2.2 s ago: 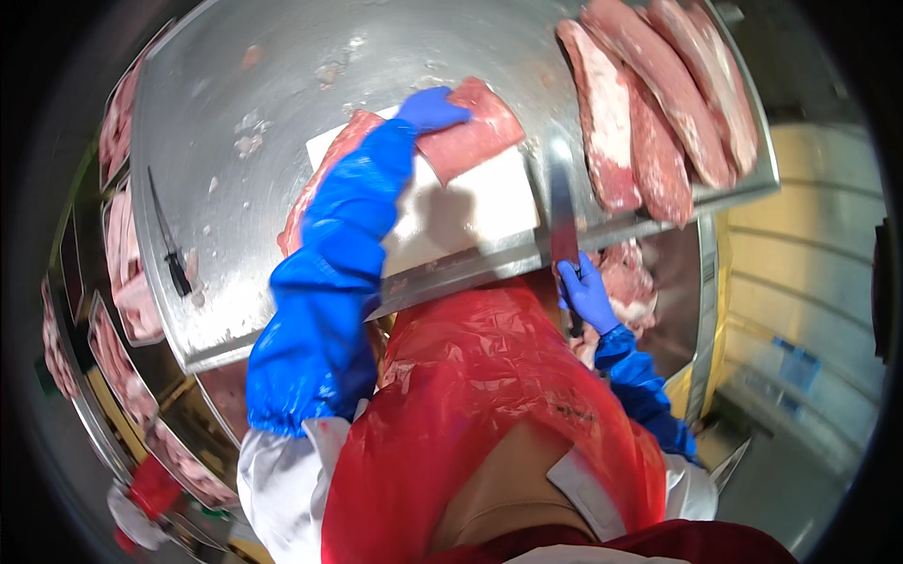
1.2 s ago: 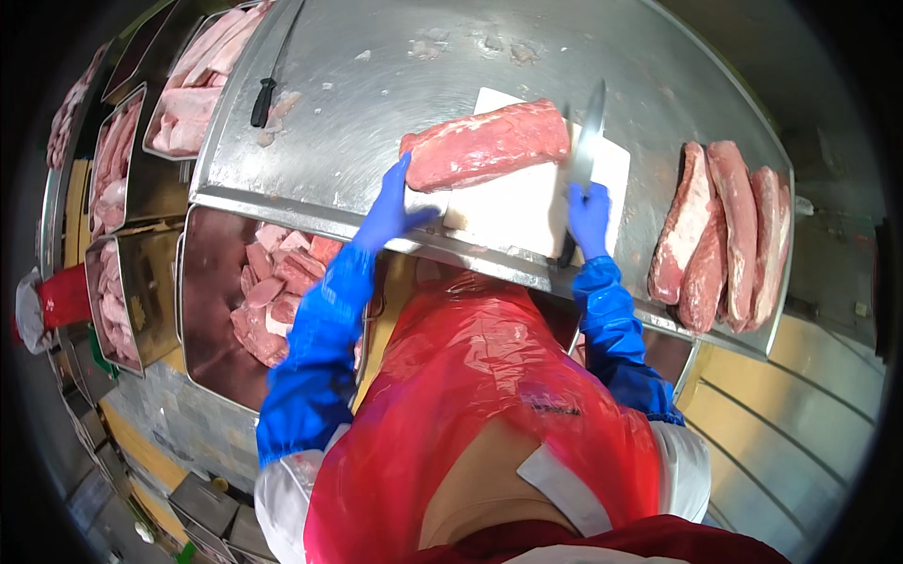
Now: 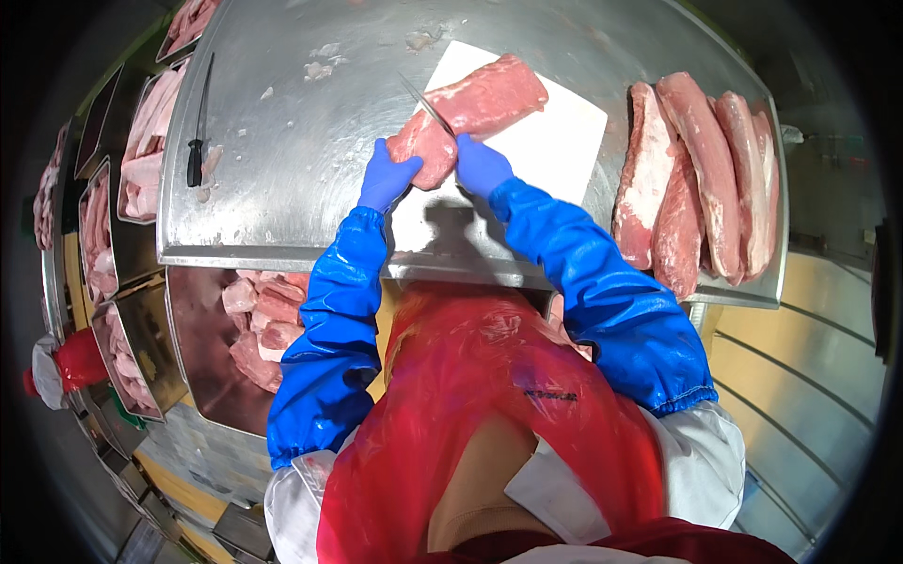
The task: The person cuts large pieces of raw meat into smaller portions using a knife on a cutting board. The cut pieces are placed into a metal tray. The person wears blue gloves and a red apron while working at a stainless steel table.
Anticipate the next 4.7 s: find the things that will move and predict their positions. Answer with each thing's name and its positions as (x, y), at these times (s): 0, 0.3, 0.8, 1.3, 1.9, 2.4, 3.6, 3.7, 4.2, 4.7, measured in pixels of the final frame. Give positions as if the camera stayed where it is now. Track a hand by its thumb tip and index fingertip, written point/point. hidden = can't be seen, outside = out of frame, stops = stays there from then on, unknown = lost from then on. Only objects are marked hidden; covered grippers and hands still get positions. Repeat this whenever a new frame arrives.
large black-handled knife: (443, 124) (520, 246) (564, 209) (419, 154) (454, 188) (741, 224) (580, 126) (527, 155) (533, 198) (530, 180)
pork loin section: (470, 117) (483, 104) (482, 102) (416, 225) hidden hidden hidden hidden hidden hidden
long smooth pork loin: (710, 169) (710, 169) (710, 169) (710, 169) (710, 169) (710, 169) (501, 168) (500, 167) (511, 170) (513, 165)
left hand: (416, 159)/(397, 146) (391, 146)/(381, 135) (508, 75)/(489, 64) (404, 226)/(377, 210) (373, 244)/(370, 237) (636, 212)/(640, 217) (478, 211)/(487, 139) (468, 211)/(476, 137) (467, 214)/(471, 139) (473, 203)/(476, 132)
right hand: (459, 150)/(459, 143) (537, 277)/(542, 268) (553, 253)/(551, 255) (427, 184)/(425, 176) (454, 223)/(454, 225) (736, 241)/(735, 229) (562, 183)/(565, 179) (534, 196)/(538, 188) (541, 250)/(545, 235) (533, 224)/(533, 212)

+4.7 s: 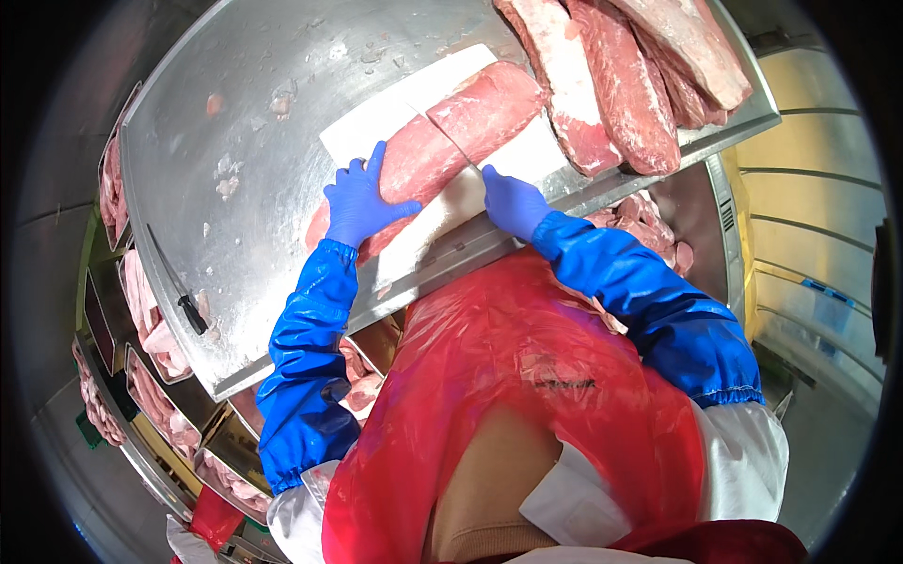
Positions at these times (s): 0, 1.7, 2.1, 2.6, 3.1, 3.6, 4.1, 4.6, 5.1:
large black-handled knife: (459, 149) (393, 129) (471, 98) (450, 110) (433, 147) (435, 145) (434, 140) (655, 151) (721, 159)
long smooth pork loin: (423, 155) (376, 201) (392, 170) (435, 127) (439, 123) (440, 118) (469, 82) stops
small pork end piece: hidden hidden hidden hidden hidden hidden (419, 157) (563, 209) hidden
left hand: (414, 209)/(377, 145) (292, 374)/(281, 368) (340, 186)/(329, 179) (403, 167)/(358, 152) (412, 166)/(375, 152) (408, 153)/(373, 143) (413, 162)/(383, 149) (550, 213)/(554, 175) (600, 120)/(601, 99)
right hand: (486, 188)/(481, 177) (415, 182)/(412, 171) (471, 109)/(462, 109) (477, 148)/(484, 147) (472, 189)/(469, 176) (463, 179)/(467, 178) (459, 180)/(459, 169) (640, 191)/(641, 190) (695, 197)/(692, 194)

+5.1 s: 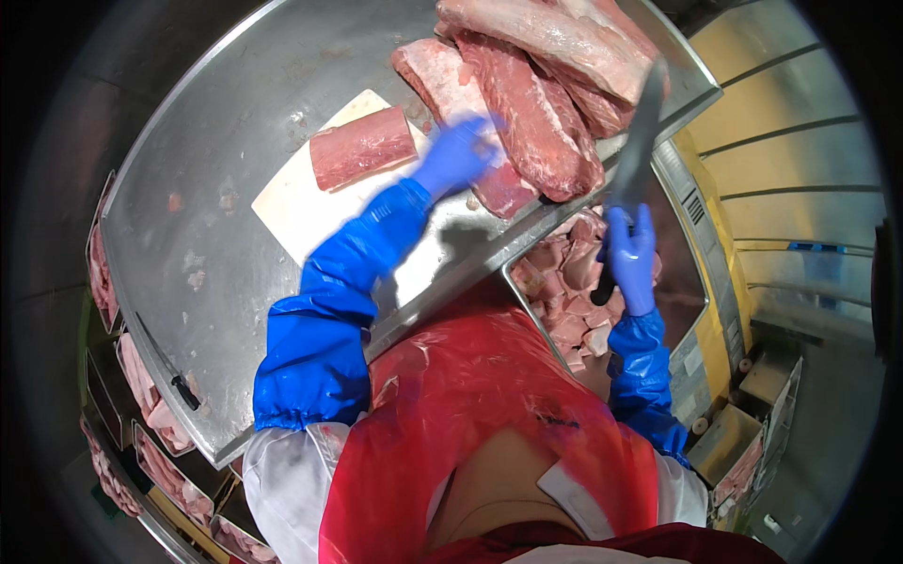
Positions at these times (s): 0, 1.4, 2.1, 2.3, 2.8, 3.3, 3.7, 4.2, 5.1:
large black-handled knife: (632, 162) (547, 20) (538, 32) (578, 41) (528, 88) (388, 166) (326, 161) (382, 204) (468, 120)
long pork loin with pale side: (557, 38) (514, 32) (527, 60) (528, 67) (487, 129) (346, 190) (336, 213) (356, 212) (276, 233)
left hand: (499, 161)/(498, 139) (396, 264)/(409, 252) (498, 76)/(500, 86) (467, 89)/(479, 103) (442, 117)/(478, 105) (340, 192)/(324, 177) (353, 254)/(299, 212) (366, 254)/(322, 207) (377, 143)/(351, 128)
right hand: (610, 212)/(610, 209) (553, 49)/(557, 51) (550, 44)/(549, 47) (555, 19)/(552, 26) (537, 96)/(525, 95) (397, 197)/(400, 202) (370, 194)/(370, 189) (414, 232)/(419, 227) (472, 143)/(480, 139)

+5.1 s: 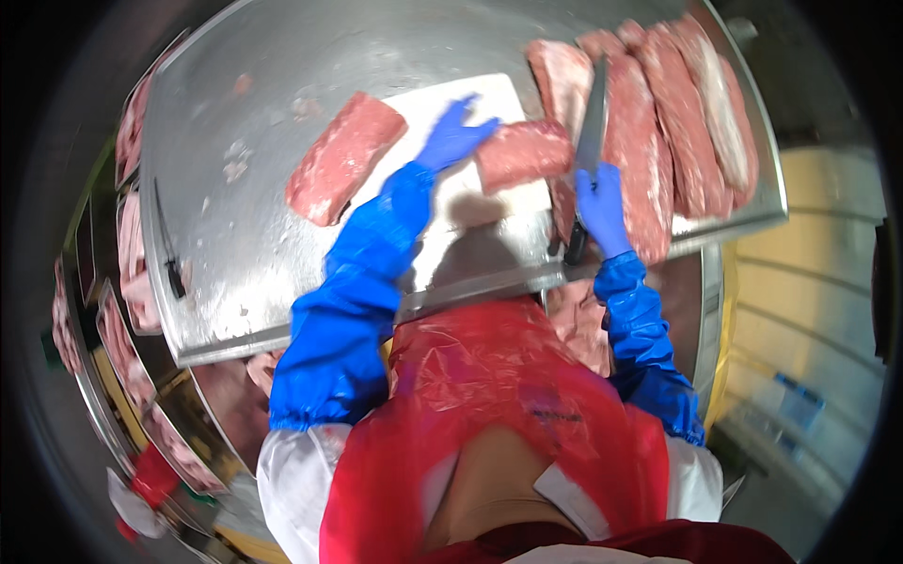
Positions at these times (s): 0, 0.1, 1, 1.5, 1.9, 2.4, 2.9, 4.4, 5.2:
large black-handled knife: (588, 148) (574, 141) (302, 247) (426, 85) (475, 104) (433, 193) (435, 178) (542, 140) (377, 192)
long pork loin with pale side: (347, 158) (347, 158) (347, 158) (371, 137) (425, 158) (450, 153) (469, 165) (448, 118) (265, 388)
cut pork portion: (523, 154) (524, 164) (270, 376) hidden hidden hidden hidden hidden hidden
left hand: (494, 123)/(474, 95) (518, 143)/(507, 124) (274, 365)/(274, 372) (333, 147)/(316, 150) (395, 172)/(370, 161) (404, 178)/(384, 161) (420, 181)/(391, 159) (467, 136)/(451, 81) (276, 381)/(259, 392)
right hand: (582, 171)/(589, 170) (570, 157)/(564, 156) (321, 279)/(325, 271) (426, 97)/(423, 97) (479, 131)/(485, 125) (467, 247)/(472, 229) (450, 232)/(460, 219) (536, 160)/(535, 157) (398, 210)/(393, 208)

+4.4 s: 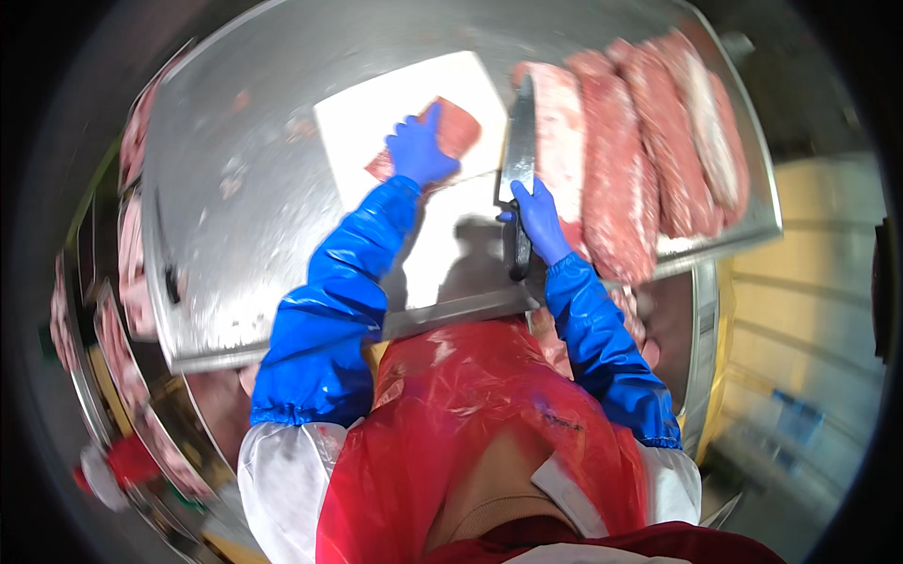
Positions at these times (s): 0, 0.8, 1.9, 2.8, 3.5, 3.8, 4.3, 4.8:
large black-handled knife: (521, 162) (354, 218) (609, 171) (577, 178) (473, 170) (527, 182) (414, 193) (426, 210)
long pork loin with pale side: (430, 141) (247, 414) hidden hidden hidden hidden hidden hidden
long marbled pork loin: (617, 176) (617, 176) (578, 176) (450, 164) (375, 239) (380, 231) (394, 205) (405, 208)
left hand: (449, 159)/(433, 105) (265, 394)/(249, 404) (568, 201)/(574, 191) (381, 120)/(363, 105) (282, 284)/(291, 274) (322, 282)/(288, 249) (382, 259)/(355, 194) (388, 270)/(362, 204)
right hand: (514, 182)/(514, 179) (373, 236)/(371, 233) (604, 188)/(599, 178) (556, 200)/(559, 189) (477, 181)/(475, 180) (486, 224)/(482, 224) (440, 232)/(444, 223) (452, 261)/(452, 253)

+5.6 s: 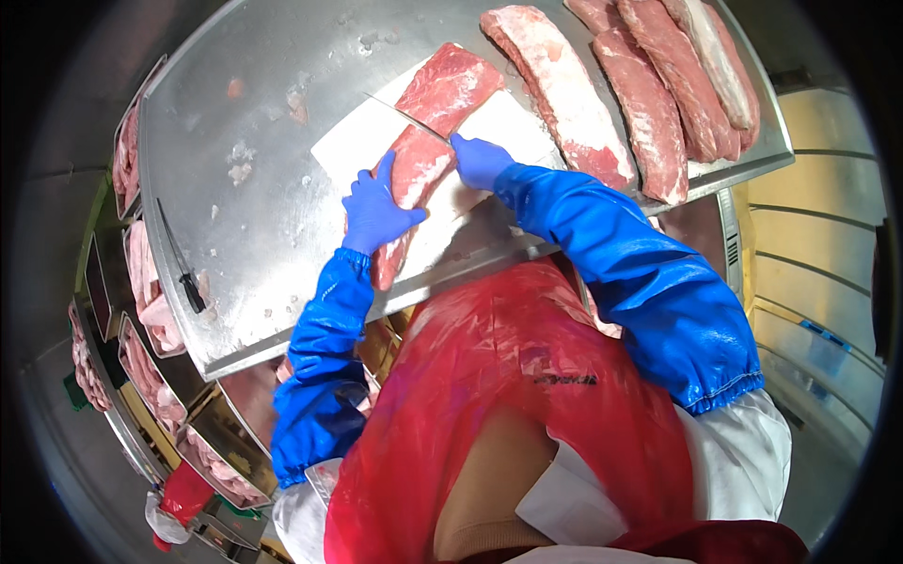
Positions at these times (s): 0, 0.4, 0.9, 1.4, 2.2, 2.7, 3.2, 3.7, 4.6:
large black-handled knife: (420, 127) (544, 153) (536, 99) (354, 176) (442, 44) (446, 30) (388, 116) (424, 148) (444, 160)
long marbled pork loin: (408, 190) (368, 190) (368, 190) (368, 190) (384, 93) (416, 89) (434, 110) (432, 115) (444, 87)
cut pork portion: (449, 89) (449, 89) (506, 125) (281, 375) hidden hidden hidden hidden hidden
left hand: (420, 211)/(385, 152) (405, 94)/(372, 79) (504, 132)/(477, 109) (291, 394)/(274, 384) (388, 147)/(332, 129) (420, 137)/(379, 92) (413, 165)/(372, 143) (411, 169)/(374, 143) (400, 156)/(362, 130)
right hand: (464, 162)/(462, 154) (550, 194)/(553, 192) (527, 116)/(522, 114) (372, 201)/(369, 196) (438, 60)/(436, 61) (445, 37)/(446, 41) (417, 142)/(421, 130) (461, 188)/(461, 173) (475, 202)/(477, 193)

